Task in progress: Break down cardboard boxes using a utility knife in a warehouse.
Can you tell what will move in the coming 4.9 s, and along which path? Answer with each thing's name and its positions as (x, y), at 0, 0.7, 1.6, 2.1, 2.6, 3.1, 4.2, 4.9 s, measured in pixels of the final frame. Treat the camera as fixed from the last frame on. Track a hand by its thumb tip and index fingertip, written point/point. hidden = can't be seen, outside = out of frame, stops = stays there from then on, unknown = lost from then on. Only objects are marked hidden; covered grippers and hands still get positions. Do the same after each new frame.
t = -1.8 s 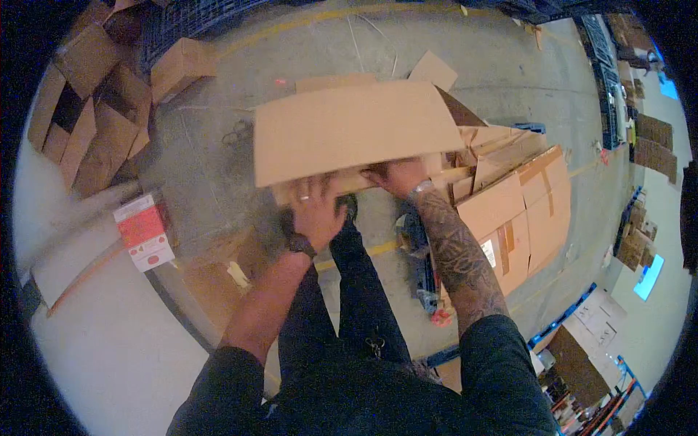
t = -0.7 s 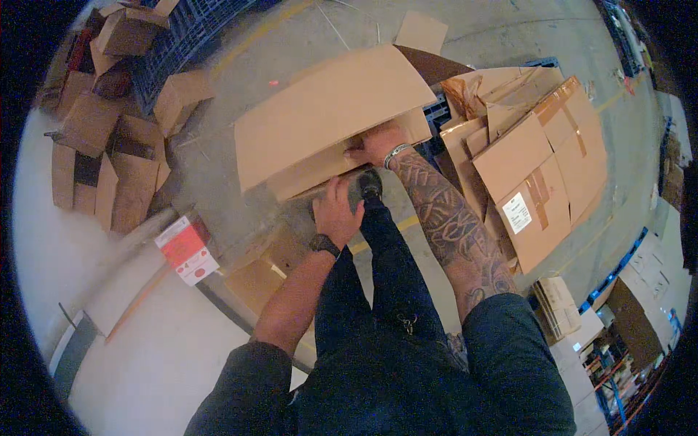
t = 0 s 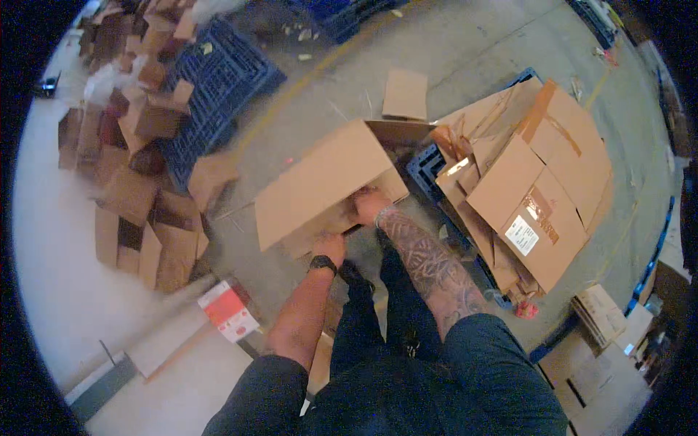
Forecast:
large cardboard box with white label: (330, 185) (348, 203) (336, 208) (296, 188) (250, 241) (244, 253) (300, 223) (359, 279)
utility knife: hidden (367, 208) (348, 195) (418, 242) (389, 200) (383, 197) (378, 250) (396, 337)
left hand: (340, 239)/(335, 241) (333, 203)/(327, 205) (325, 189)/(317, 195) (189, 173)/(190, 180) (111, 313)/(113, 304) (110, 331)/(119, 323) (119, 268)/(122, 257) (213, 263)/(225, 230)
right hand: (350, 218)/(353, 195) (377, 227)/(380, 215) (362, 216)/(367, 207) (429, 252)/(424, 243) (390, 204)/(391, 215) (386, 199)/(388, 212) (388, 276)/(376, 245) (412, 348)/(413, 331)

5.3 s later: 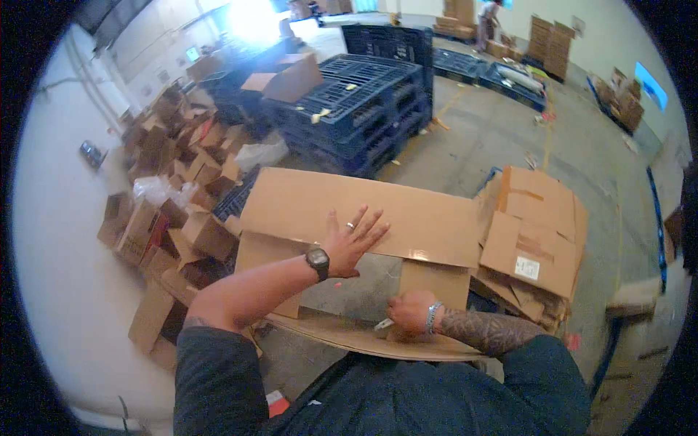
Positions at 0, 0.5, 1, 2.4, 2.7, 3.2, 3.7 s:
large cardboard box with white label: (354, 262) (349, 239) (351, 229) (525, 102) (556, 149) (528, 182) (528, 182)
utility knife: (385, 323) (375, 301) (383, 295) (636, 168) (633, 287) (572, 305) (524, 191)
left hand: (353, 267)/(381, 226) (320, 239)/(316, 223) (287, 223)/(270, 193) (459, 106)/(456, 116) (496, 129)/(496, 136) (461, 223)/(455, 220) (361, 284)/(357, 287)
right hand: (398, 321)/(400, 315) (387, 301)/(390, 293) (398, 292)/(399, 284) (631, 160)/(643, 155) (629, 280)/(638, 282) (567, 306)/(575, 305) (524, 200)/(527, 198)

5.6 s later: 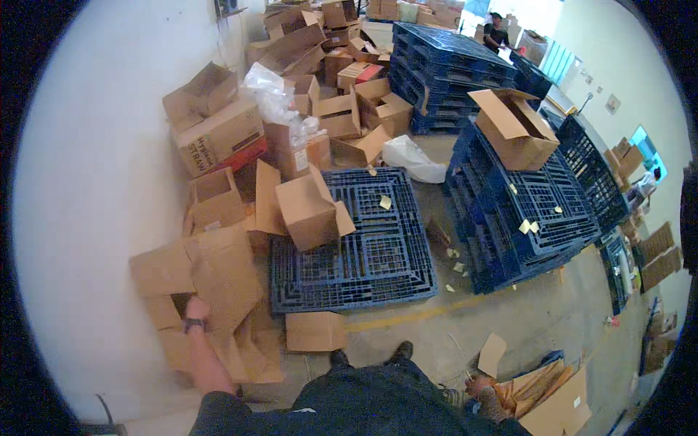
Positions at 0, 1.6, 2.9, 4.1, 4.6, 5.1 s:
large taped cardboard box marked CY-67: (202, 292) (438, 196) (419, 204) hidden (420, 204) (427, 203)
utility knife: (470, 377) (493, 358) (408, 280) (408, 279) (435, 276) (487, 263)
left hand: (208, 302)/(204, 304) (420, 260)/(418, 241) (396, 274)/(412, 258) unknown
right hand: (465, 384)/(466, 383) (491, 361)/(494, 359) (414, 282)/(412, 278) (414, 283)/(411, 278) (442, 278)/(441, 274) (494, 262)/(496, 261)

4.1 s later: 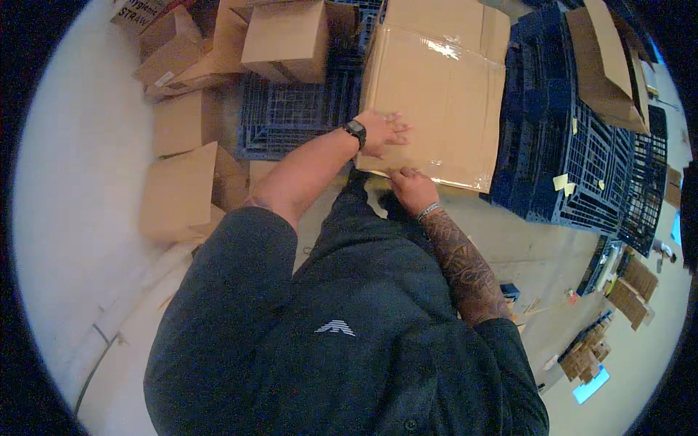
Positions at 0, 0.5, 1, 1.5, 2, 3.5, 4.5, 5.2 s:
large taped cardboard box marked CY-67: hidden (432, 101) (433, 102) (429, 104) (411, 111) (525, 117) (532, 85) (513, 78)
utility knife: (386, 174) (424, 182) (495, 196) (448, 153) (422, 146) (552, 79) (466, 218) (544, 171)
right hand: (392, 183)/(392, 174) (432, 191)/(432, 183) (503, 202)/(506, 201) (443, 173)/(455, 159) (418, 178)/(432, 150) (544, 118)/(557, 101) (460, 230)/(472, 219) (542, 179)/(529, 173)

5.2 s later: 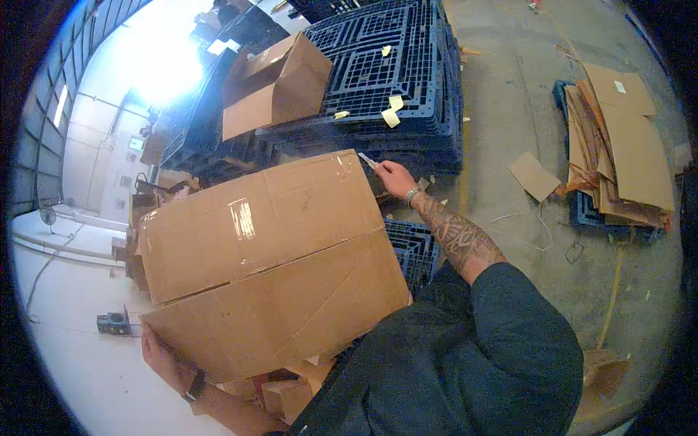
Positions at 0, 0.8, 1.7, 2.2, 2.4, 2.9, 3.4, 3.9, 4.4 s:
large taped cardboard box marked CY-67: (273, 267) (271, 267) (285, 294) (303, 288) (328, 282) (355, 281) (374, 265) (547, 222) hidden
utility knife: (370, 162) (382, 214) (376, 263) (351, 298) (373, 303) (372, 322) (461, 249) (609, 155) hidden
left hand: (141, 325)/(151, 318) (147, 327)/(155, 315) (149, 386)/(157, 380) (186, 393)/(206, 387) (204, 372)/(229, 369) (319, 285)/(294, 266) (280, 327)/(290, 306) (417, 368)/(441, 317) unknown
right hand: (376, 165)/(379, 174) (387, 213)/(392, 217) (389, 277)/(374, 254) (382, 300)/(361, 279) (404, 303)/(384, 286) (394, 315)/(386, 304) (470, 269)/(466, 241) (602, 173)/(616, 147) unknown

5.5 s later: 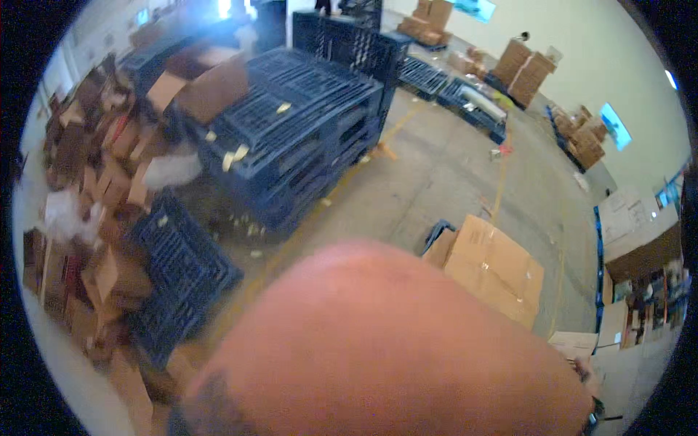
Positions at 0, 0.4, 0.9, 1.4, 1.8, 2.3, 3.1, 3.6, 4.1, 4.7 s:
small open cardboard box: (120, 278) (120, 278) (120, 278) (120, 278) (120, 278) (129, 277) (154, 285) (150, 282) (149, 285) (146, 274)
utility knife: hidden hidden (282, 291) (228, 276) (153, 278) (149, 264) (151, 287) (153, 303) (155, 298) (157, 293)
left hand: (472, 332)/(475, 325) (404, 370)/(405, 354) (189, 383)/(189, 374) (149, 340)/(153, 340) (118, 319)/(119, 326) (135, 301)/(128, 304) (160, 310)/(149, 305) (151, 302)/(139, 293) stops
right hand: (528, 353)/(531, 342) (373, 335)/(379, 331) (291, 296)/(297, 295) (231, 278)/(238, 277) (152, 278)/(160, 280) (148, 267)/(155, 267) (170, 280)/(171, 281) (209, 312)/(212, 309) (207, 320)/(203, 314) (159, 286)/(156, 285)

